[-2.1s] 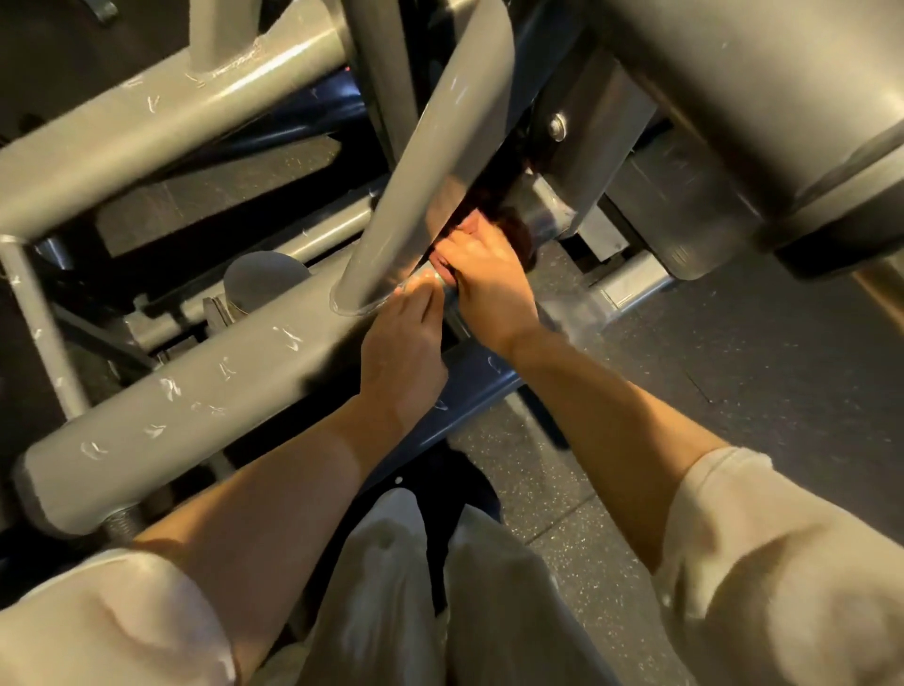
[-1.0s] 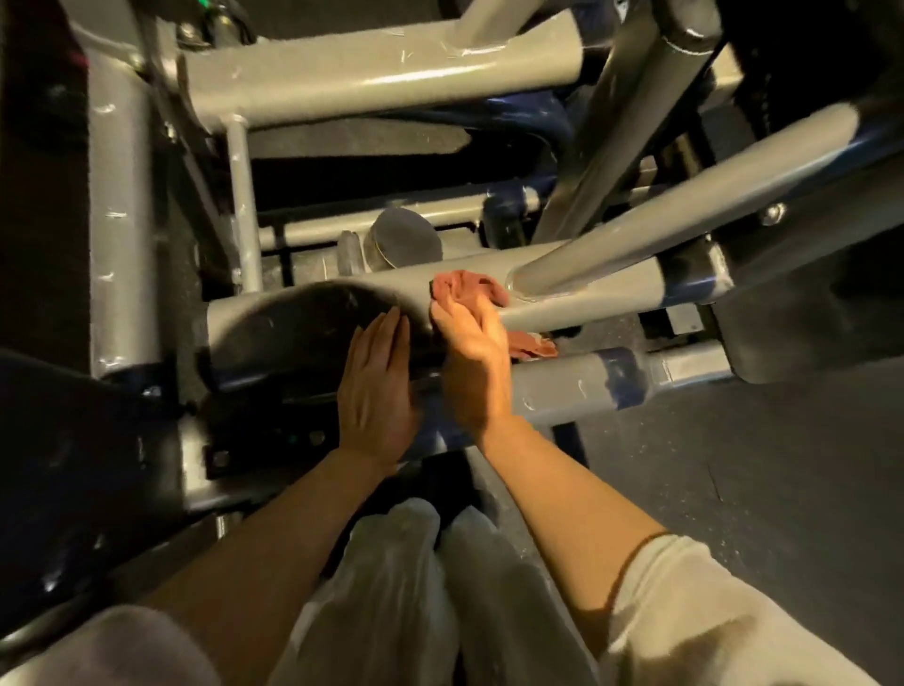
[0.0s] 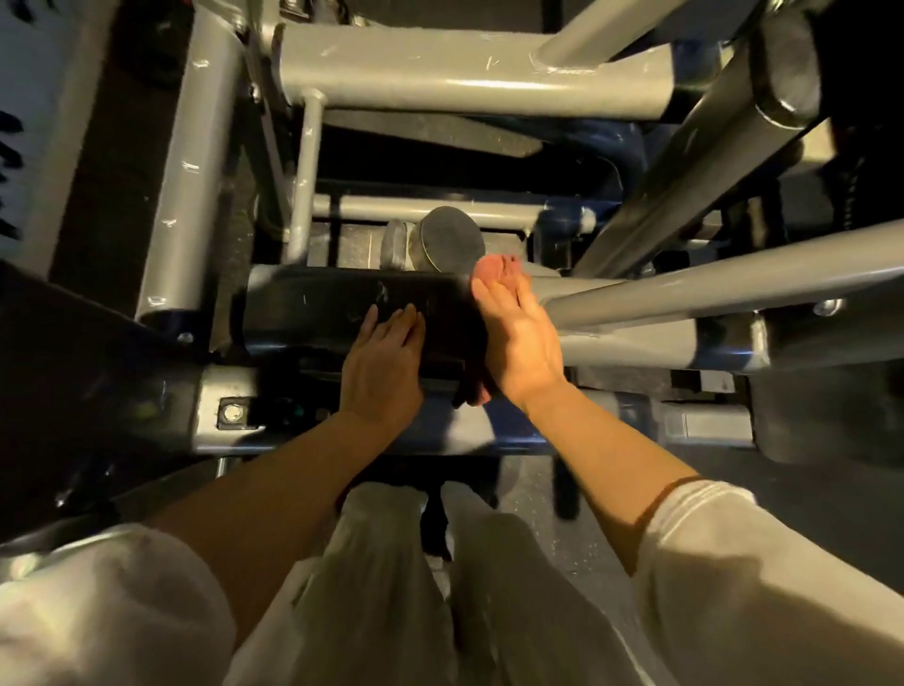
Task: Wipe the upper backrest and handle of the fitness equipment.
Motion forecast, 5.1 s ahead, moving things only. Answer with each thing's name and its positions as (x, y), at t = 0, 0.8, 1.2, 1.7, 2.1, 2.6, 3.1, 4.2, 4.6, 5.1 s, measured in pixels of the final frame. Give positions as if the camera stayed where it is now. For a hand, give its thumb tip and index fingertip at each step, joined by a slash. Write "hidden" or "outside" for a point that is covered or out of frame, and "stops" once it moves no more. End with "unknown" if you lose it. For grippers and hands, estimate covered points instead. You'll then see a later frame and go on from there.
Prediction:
red cleaning cloth: (494, 279) (449, 287) (470, 302) (364, 305) (342, 300) (340, 294) (298, 283) (271, 284) (396, 301) (505, 313)
left hand: (408, 373)/(410, 321) (341, 377)/(333, 310) (325, 370)/(323, 308) (323, 392)/(327, 332) (298, 393)/(284, 331) (288, 398)/(280, 343) (298, 385)/(273, 328) (291, 391)/(253, 352) (343, 406)/(310, 357) (387, 398)/(377, 339)
right hand: (503, 332)/(483, 280) (455, 342)/(441, 277) (496, 356)/(463, 300) (377, 338)/(344, 287) (359, 350)/(313, 296) (355, 347)/(311, 291) (310, 328)/(269, 282) (273, 352)/(234, 306) (421, 352)/(382, 301) (518, 368)/(496, 315)

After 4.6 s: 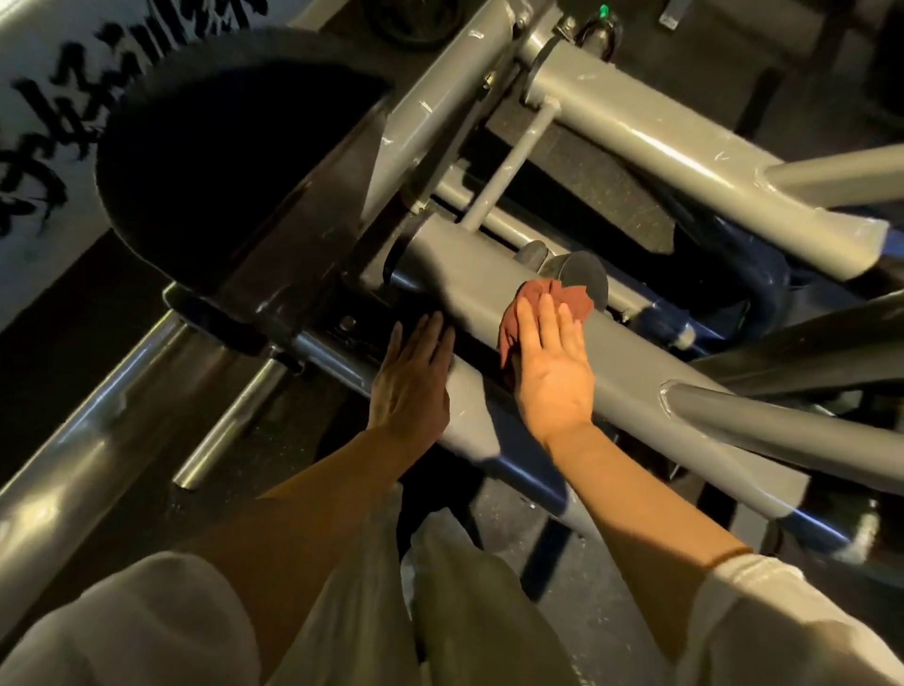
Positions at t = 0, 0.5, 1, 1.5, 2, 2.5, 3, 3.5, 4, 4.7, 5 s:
red cleaning cloth: (542, 308) (632, 373) (457, 410) (477, 408) (476, 404) (523, 450) (556, 464) (586, 490) (594, 491) (610, 511) (635, 542)
left hand: (447, 372)/(448, 313) (488, 387)/(510, 331) (415, 471)/(422, 427) (408, 462)/(425, 406) (401, 463)/(423, 412) (464, 500)/(478, 450) (505, 520)/(522, 476) (530, 531)/(556, 483) (530, 529)/(558, 483) (546, 544)/(578, 501) (568, 561)/(608, 521)
right hand: (535, 365)/(532, 301) (611, 429)/(625, 370) (443, 444)/(459, 395) (438, 436)/(460, 389) (430, 429)/(444, 397) (487, 463)/(503, 426) (522, 482)/(534, 445) (560, 517)/(573, 475) (568, 521)/(573, 481) (576, 537)/(599, 492) (632, 548)/(651, 515)

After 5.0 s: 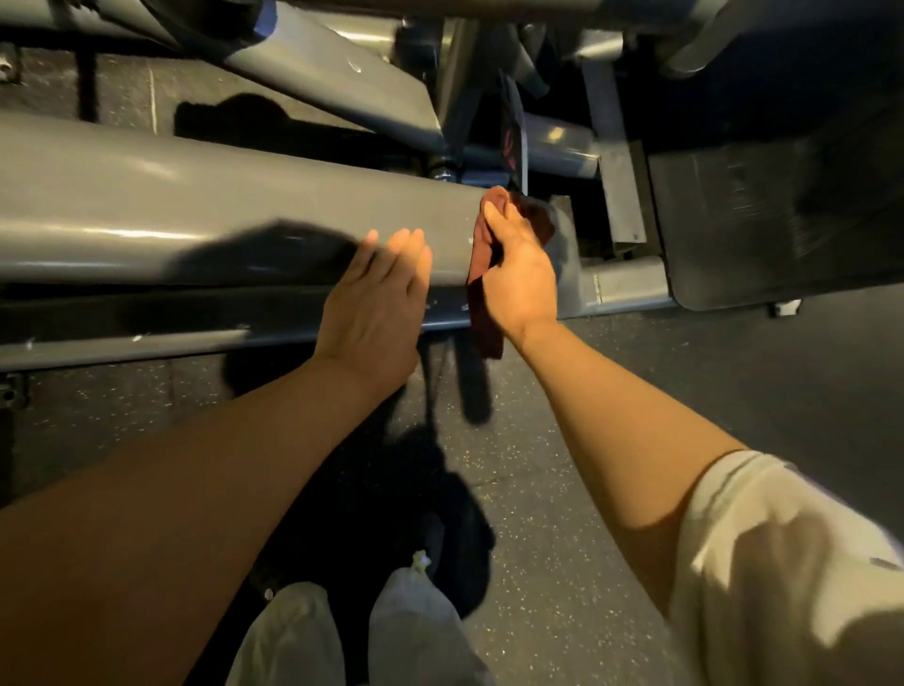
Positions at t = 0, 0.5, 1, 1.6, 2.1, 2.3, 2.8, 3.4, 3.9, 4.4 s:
red cleaning cloth: (494, 248) (527, 225) (547, 231) (493, 192) (545, 267) (544, 265) (348, 211) (90, 184) (173, 271) (20, 295)
left hand: (422, 323)/(430, 232) (409, 322)/(425, 238) (433, 311)/(431, 227) (471, 304)/(463, 243) (478, 320)/(491, 245) (490, 318)/(499, 242) (279, 344)/(225, 258) (135, 336)/(40, 257) (139, 284)/(120, 248) (14, 325)/outside
right hand: (495, 257)/(492, 200) (501, 260)/(500, 205) (524, 258)/(531, 208) (461, 225)/(461, 178) (535, 260)/(536, 225) (556, 251)/(556, 218) (292, 293)/(297, 207) (107, 281)/(44, 200) (155, 306)/(140, 240) (20, 302)/(30, 233)

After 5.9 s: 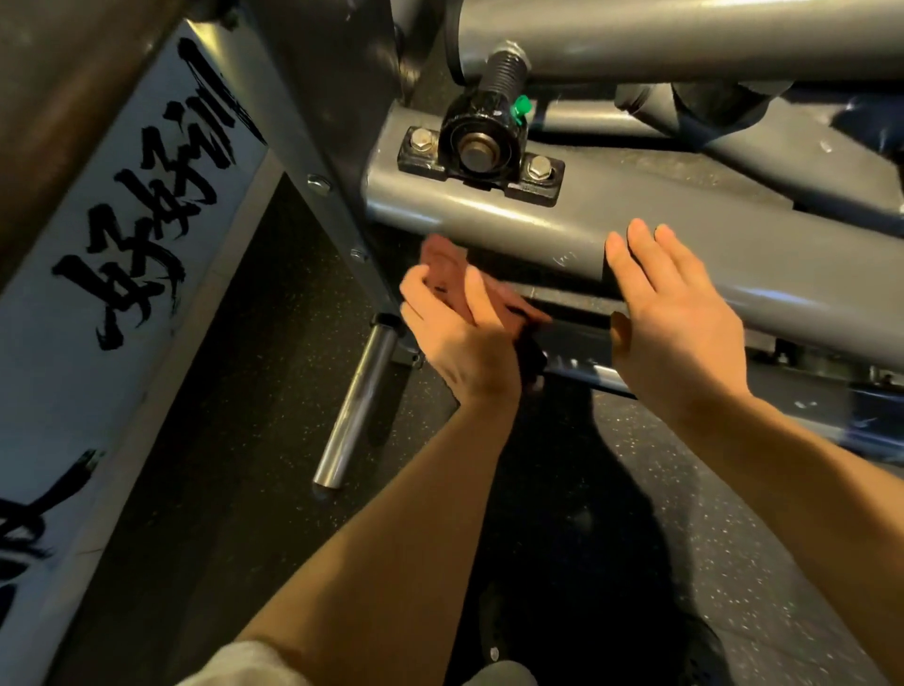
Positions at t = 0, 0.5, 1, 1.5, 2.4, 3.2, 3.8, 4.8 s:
red cleaning cloth: (469, 287) (537, 300) (568, 275) (679, 358) (693, 228) (869, 513) outside outside
left hand: (466, 273)/(451, 266) (527, 301)/(500, 281) (558, 287)/(535, 257) (693, 388)/(683, 348) (653, 324)/(636, 261) (804, 504)/(821, 474) (851, 435)/(887, 417) (858, 441)/outside
right hand: (629, 316)/(624, 235) (635, 311)/(633, 224) (733, 328)/(704, 244) (649, 413)/(663, 335) (667, 282)/(676, 206) (884, 536)/(887, 492) (889, 452)/outside outside

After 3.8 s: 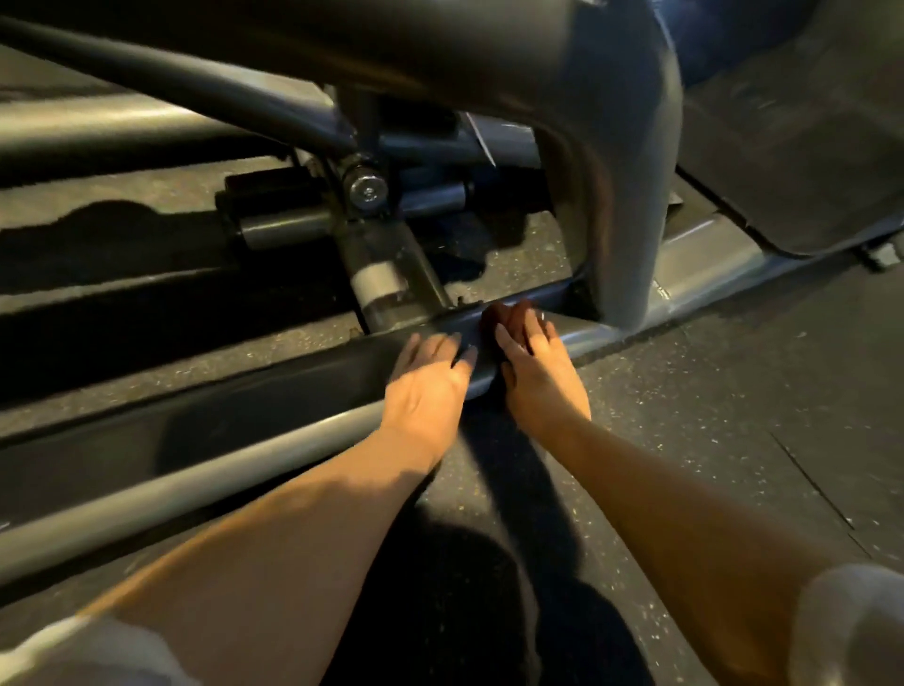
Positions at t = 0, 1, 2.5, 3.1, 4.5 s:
red cleaning cloth: (510, 322) (558, 296) (451, 409) (441, 356) (441, 388)
left hand: (459, 375)/(474, 331) (474, 378)/(488, 322) (394, 427)/(398, 360) (406, 414)/(404, 342) (384, 399)/(361, 341)
right hand: (507, 371)/(501, 319) (556, 327)/(552, 305) (459, 379)/(462, 338) (446, 406)/(438, 376) (446, 355)/(426, 318)

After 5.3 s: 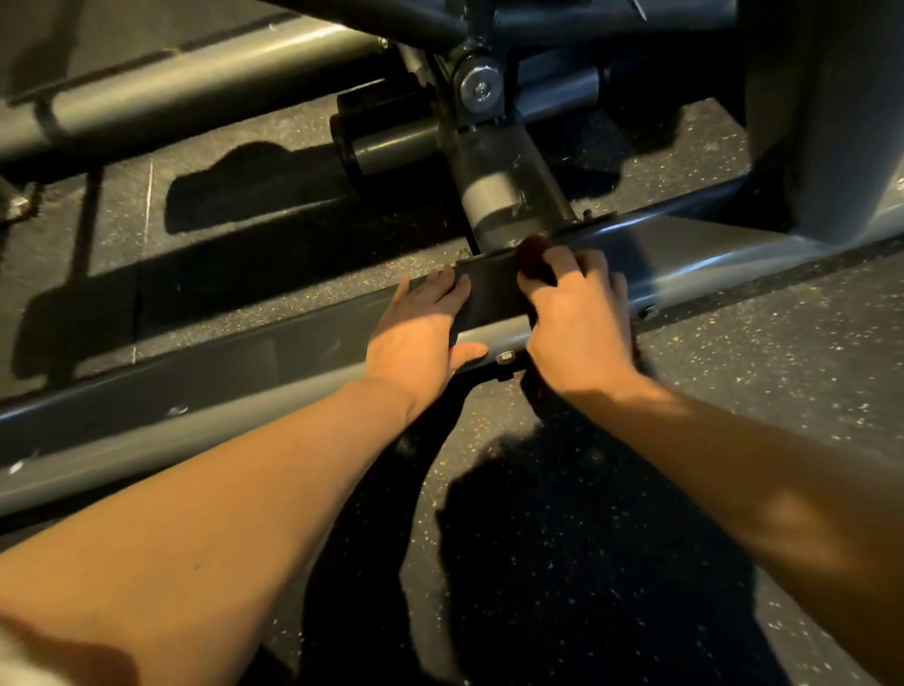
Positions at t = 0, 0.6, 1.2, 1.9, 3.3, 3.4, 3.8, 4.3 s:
red cleaning cloth: (534, 259) (510, 284) (505, 173) (493, 158) (501, 242) (455, 279) (484, 311) (516, 260)
left hand: (483, 338)/(466, 266) (483, 336)/(467, 268) (489, 346)/(490, 257) (495, 346)/(494, 258) (418, 388)/(414, 314) (406, 406)/(406, 330) (357, 425)/(352, 347) (392, 370)/(380, 322)
right hand: (542, 310)/(528, 282) (521, 313)/(496, 268) (511, 219)/(498, 167) (500, 203)/(488, 158) (490, 295)/(503, 260) (446, 354)/(461, 308) (433, 335)/(456, 305) (497, 321)/(508, 286)

